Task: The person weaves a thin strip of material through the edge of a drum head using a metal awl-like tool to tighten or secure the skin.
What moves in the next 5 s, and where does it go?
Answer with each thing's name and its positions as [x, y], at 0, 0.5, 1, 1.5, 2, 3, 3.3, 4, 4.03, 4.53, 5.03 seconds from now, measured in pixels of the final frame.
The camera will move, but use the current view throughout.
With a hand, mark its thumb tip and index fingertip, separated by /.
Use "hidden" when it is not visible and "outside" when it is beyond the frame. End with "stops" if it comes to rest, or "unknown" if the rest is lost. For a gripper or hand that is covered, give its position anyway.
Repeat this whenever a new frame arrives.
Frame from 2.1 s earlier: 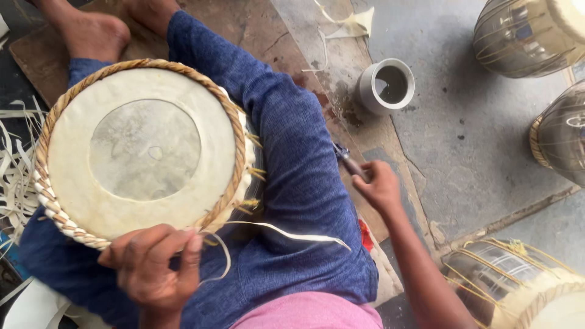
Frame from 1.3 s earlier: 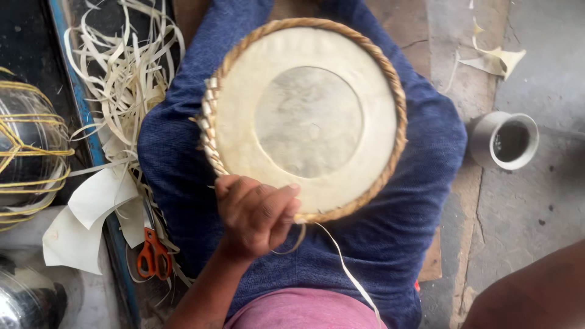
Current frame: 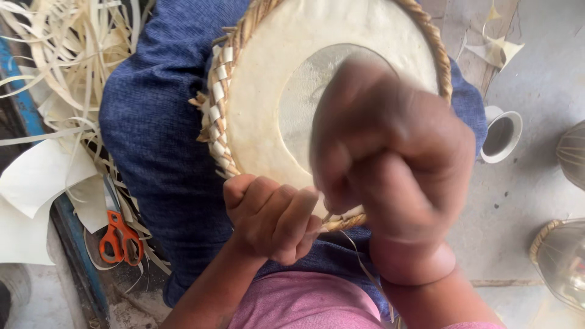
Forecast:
wooden-handled metal awl: [334, 199] [394, 220] [386, 194] [386, 194] [386, 194] [386, 194] [386, 194] outside outside [452, 171] outside
drum with skin head and braided rim: [331, 110] [356, 111] [356, 99] [356, 99] [356, 99] [356, 99] [356, 99] [343, 109] [340, 105] [379, 120] [401, 108]
thin cream rawhide strip: hidden hidden [301, 216] [288, 239] [282, 228] [277, 225] [287, 220] [276, 189] [279, 188] [332, 171] [349, 160]
thin cream rawhide strip: [364, 267] [364, 267] [364, 267] [364, 267] [377, 257] [383, 261] stops
left hand: [315, 213]/[311, 186] [321, 244]/[312, 229] [318, 260]/[315, 253] [310, 247]/[321, 229] [303, 224]/[309, 217] [312, 219]/[311, 211] [315, 215]/[305, 209] [309, 203]/[311, 198] [308, 203]/[311, 197] [373, 196]/[371, 199] [369, 215]/[364, 160]
right hand: [349, 158]/[322, 191] [452, 152]/[429, 162] [342, 254]/[331, 242] [343, 255]/[341, 246] [364, 233]/[367, 236] [325, 217]/[319, 214] [332, 215]/[332, 217] [417, 211]/[482, 125] [438, 224]/[502, 135] [450, 157]/[469, 88] outside

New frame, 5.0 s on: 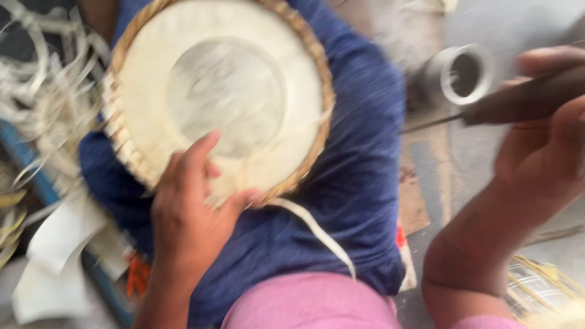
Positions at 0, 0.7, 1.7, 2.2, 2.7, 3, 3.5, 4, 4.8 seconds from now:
wooden-handled metal awl: [512, 102] hidden [174, 158] [156, 163] [133, 169] [187, 175] [206, 160] stops
drum with skin head and braided rim: [222, 97] [213, 104] [190, 104] [194, 94] [205, 102] [210, 105] [229, 103] [226, 99] [226, 99]
thin cream rawhide strip: [251, 145] [259, 94] stops
thin cream rawhide strip: [320, 232] [320, 232] [320, 232] [320, 232] [320, 232] [320, 232] [320, 232] [259, 216] [236, 272]
left hand: [259, 195]/[226, 149] [249, 174]/[230, 181] [203, 184]/[197, 172] [207, 194]/[193, 191] [194, 181]/[189, 174] [197, 182]/[193, 173] [245, 213]/[227, 198] [240, 222]/[213, 222] [270, 247]/[270, 221]
right hand: [481, 103]/[507, 66] [447, 62]/[463, 51] [215, 77]/[200, 72] [155, 93]/[129, 103] [127, 101]/[144, 128] [198, 97]/[178, 96] [282, 231]/[291, 221] [263, 236]/[266, 242] [274, 245]/[269, 234]

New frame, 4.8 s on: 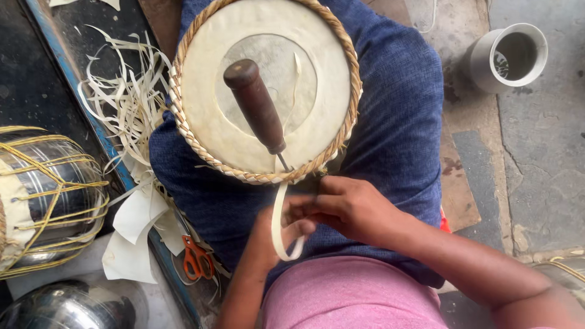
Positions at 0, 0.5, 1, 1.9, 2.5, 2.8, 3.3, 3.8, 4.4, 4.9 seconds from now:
wooden-handled metal awl: [259, 111] [259, 111] [247, 86] [247, 89] [251, 87] [254, 86] [264, 89] [264, 88] [293, 109] [278, 94]
drum with skin head and braided rim: [268, 87] [268, 87] [268, 87] [268, 87] [268, 87] [268, 87] [268, 87] [268, 87] [268, 87] [285, 81]
thin cream rawhide strip: [279, 239] [281, 231] [283, 225] [278, 228] [276, 227] [275, 227] [277, 228] [278, 225] [283, 221] [308, 214]
left hand: [311, 223]/[312, 201] [296, 204]/[299, 200] [282, 197]/[283, 194] [291, 194]/[281, 188] [288, 192]/[280, 184] [290, 190]/[282, 185] [290, 195]/[284, 188] [294, 191]/[291, 184] [295, 181]/[286, 182] [305, 181]/[310, 170]
right hand: [315, 221]/[311, 210] [348, 158]/[365, 161] [217, 84]/[208, 74] [220, 89]/[217, 81] [225, 86]/[219, 75] [225, 85]/[220, 76] [226, 78]/[223, 81] [227, 79]/[222, 82] [256, 74]/[247, 76] [254, 108]/[274, 46]

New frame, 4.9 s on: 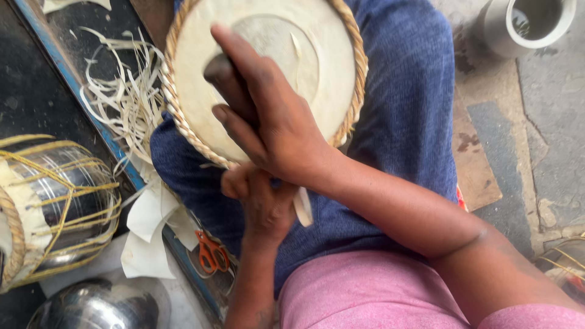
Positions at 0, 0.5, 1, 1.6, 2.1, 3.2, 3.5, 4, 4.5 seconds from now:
wooden-handled metal awl: [236, 93] [519, 23] hidden hidden hidden hidden [339, 113] [270, 154] [361, 203]
drum with skin head and braided rim: [267, 69] [256, 68] [261, 78] [264, 73] [261, 78] [252, 91] [251, 93] [245, 91] [243, 91]
thin cream rawhide strip: [303, 210] [295, 195] [296, 196] [347, 87] [328, 91] stops
left hand: [299, 175]/[303, 163] [281, 163]/[278, 162] [281, 170]/[283, 159] [292, 187]/[282, 174] [301, 177]/[285, 172] [299, 188]/[281, 172] [295, 186]/[280, 174] [285, 184]/[274, 172] [281, 183]/[275, 174]
right hand: [217, 110]/[223, 39] [501, 18]/[527, 0] [402, 101]/[400, 88] [320, 73]/[336, 52] [502, 32]/[491, 39] unknown

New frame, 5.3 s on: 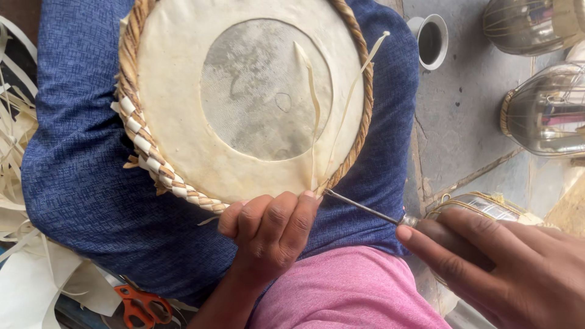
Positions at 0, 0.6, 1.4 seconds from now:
wooden-handled metal awl: [431, 233] [432, 223] [406, 224]
left hand: [308, 201]/[312, 194] [317, 199]/[312, 195] [320, 198]/[320, 195]
right hand: [441, 279]/[410, 227] [436, 255]/[404, 217] [416, 251]/[401, 219]

